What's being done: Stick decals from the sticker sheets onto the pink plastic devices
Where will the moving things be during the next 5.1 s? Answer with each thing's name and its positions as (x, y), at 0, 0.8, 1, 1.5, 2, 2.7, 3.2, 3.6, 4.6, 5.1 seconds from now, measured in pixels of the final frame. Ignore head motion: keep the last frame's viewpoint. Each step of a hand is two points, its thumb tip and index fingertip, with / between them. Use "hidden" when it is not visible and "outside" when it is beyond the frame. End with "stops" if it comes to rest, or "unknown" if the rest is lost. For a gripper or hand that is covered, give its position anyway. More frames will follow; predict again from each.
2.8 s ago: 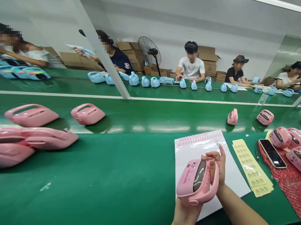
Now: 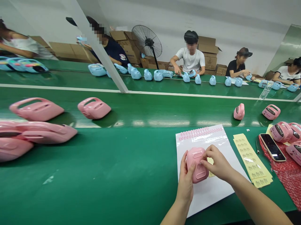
pink plastic device with handle: (197, 165) (194, 164) (189, 164) (190, 163) (185, 160) (181, 160) (181, 160) (181, 160) (179, 161) (187, 158)
small yellow sticker sheet: (211, 167) (211, 167) (214, 163) stops
left hand: (193, 159)/(187, 151) (188, 158)/(184, 152) (180, 159)/(181, 153) (176, 157)/(186, 150) (170, 163)/(187, 153) (169, 163)/(179, 152) (171, 162)/(180, 150) (168, 164)/(180, 152) (168, 164)/(179, 152) (184, 168)/(182, 152)
right hand: (202, 162)/(201, 164) (216, 158)/(213, 157) (219, 163)/(217, 165) (218, 158)/(215, 150) (209, 129)/(206, 130) (189, 160)/(191, 164) (190, 159)/(190, 162) (188, 159)/(193, 146) (187, 163)/(185, 162) (207, 130)/(204, 126)

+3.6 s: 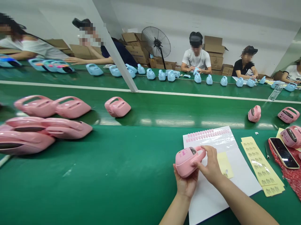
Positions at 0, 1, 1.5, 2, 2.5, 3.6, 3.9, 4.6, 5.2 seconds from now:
pink plastic device with handle: (189, 161) (186, 162) (195, 160) (207, 165) (210, 167) (206, 166) (206, 165) (210, 171) (226, 115)
left hand: (176, 164)/(187, 153) (175, 164)/(186, 153) (191, 169)/(188, 152) (208, 174)/(200, 157) (207, 175)/(204, 161) (209, 174)/(202, 160) (209, 174)/(202, 159) (212, 191)/(197, 158) (212, 177)/(217, 173)
right hand: (195, 160)/(201, 147) (195, 165)/(193, 164) (213, 131)/(211, 127) (214, 137)/(214, 138) (209, 162)/(211, 164) (210, 166)/(206, 162) (210, 165)/(205, 160) (210, 155)/(212, 157) (229, 115)/(230, 111)

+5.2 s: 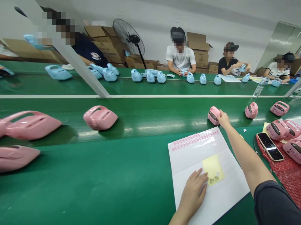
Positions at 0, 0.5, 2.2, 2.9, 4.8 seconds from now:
pink plastic device with handle: (214, 116) (223, 116) stops
pink plastic device with handle: (100, 118) (100, 118) (114, 118) (186, 172) (196, 201)
small yellow sticker sheet: (214, 169) (213, 166) (202, 166) (211, 182) (211, 182)
left hand: (204, 185)/(209, 179) (208, 183)/(210, 171) (118, 118)/(116, 122) (198, 191)/(203, 179) unknown
right hand: (218, 116)/(218, 111) (218, 170)/(214, 168) (210, 161)/(210, 155) (204, 155)/(207, 139) (198, 168)/(198, 168)

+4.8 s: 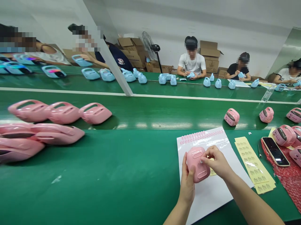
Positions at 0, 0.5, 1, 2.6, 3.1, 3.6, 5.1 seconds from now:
pink plastic device with handle: (198, 164) (195, 163) (186, 161) (178, 158) (179, 158) hidden (200, 164)
right hand: (201, 159)/(202, 160) (207, 166)/(204, 168) (215, 167)/(213, 168) (188, 155)/(189, 159) (201, 139)/(201, 134) (203, 135)/(201, 135) (205, 161)/(202, 163)

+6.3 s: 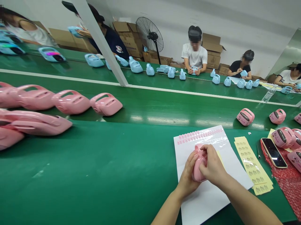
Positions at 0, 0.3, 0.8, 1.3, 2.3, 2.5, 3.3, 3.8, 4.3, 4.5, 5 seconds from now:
pink plastic device with handle: (199, 164) (200, 164) (211, 173) (216, 111) (225, 113) stops
pink plastic device with handle: (106, 104) (106, 104) (106, 104) (106, 104) (106, 104) (106, 104) (113, 104) (139, 104) (199, 152) (212, 173) (211, 177)
small yellow sticker sheet: (220, 159) (220, 159) (220, 159) (215, 166) (215, 163) (215, 164) stops
left hand: (204, 174)/(197, 156) (204, 174)/(198, 157) (213, 187)/(202, 155) (204, 173)/(209, 157) (204, 168)/(211, 162) (204, 169)/(212, 163) (105, 107)/(100, 105) (147, 112)/(147, 114) (200, 192)/(207, 179) (172, 174)/(187, 162) (188, 168)/(191, 158)
right hand: (204, 164)/(200, 151) (204, 162)/(201, 151) (210, 151)/(210, 152) (219, 112)/(219, 110) (215, 171)/(214, 173) (221, 164)/(218, 166) (203, 165)/(206, 151) (203, 163)/(209, 149) (211, 152)/(218, 141) (212, 157)/(217, 143) (220, 152)/(217, 146)

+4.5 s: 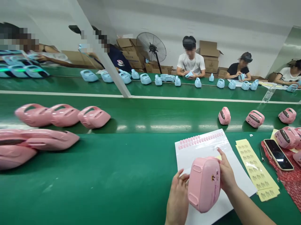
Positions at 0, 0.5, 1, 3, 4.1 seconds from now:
pink plastic device with handle: (205, 183) (198, 181) (201, 178) (188, 171) (182, 168)
left hand: (173, 183)/(188, 170) (189, 176)/(193, 165) (194, 171)/(187, 158) (178, 167)/(178, 158) (168, 169)/(178, 158)
right hand: (213, 162)/(218, 148) (220, 158)/(218, 151) (204, 169)/(204, 170) (250, 143)/(246, 142) (202, 140)/(200, 141)

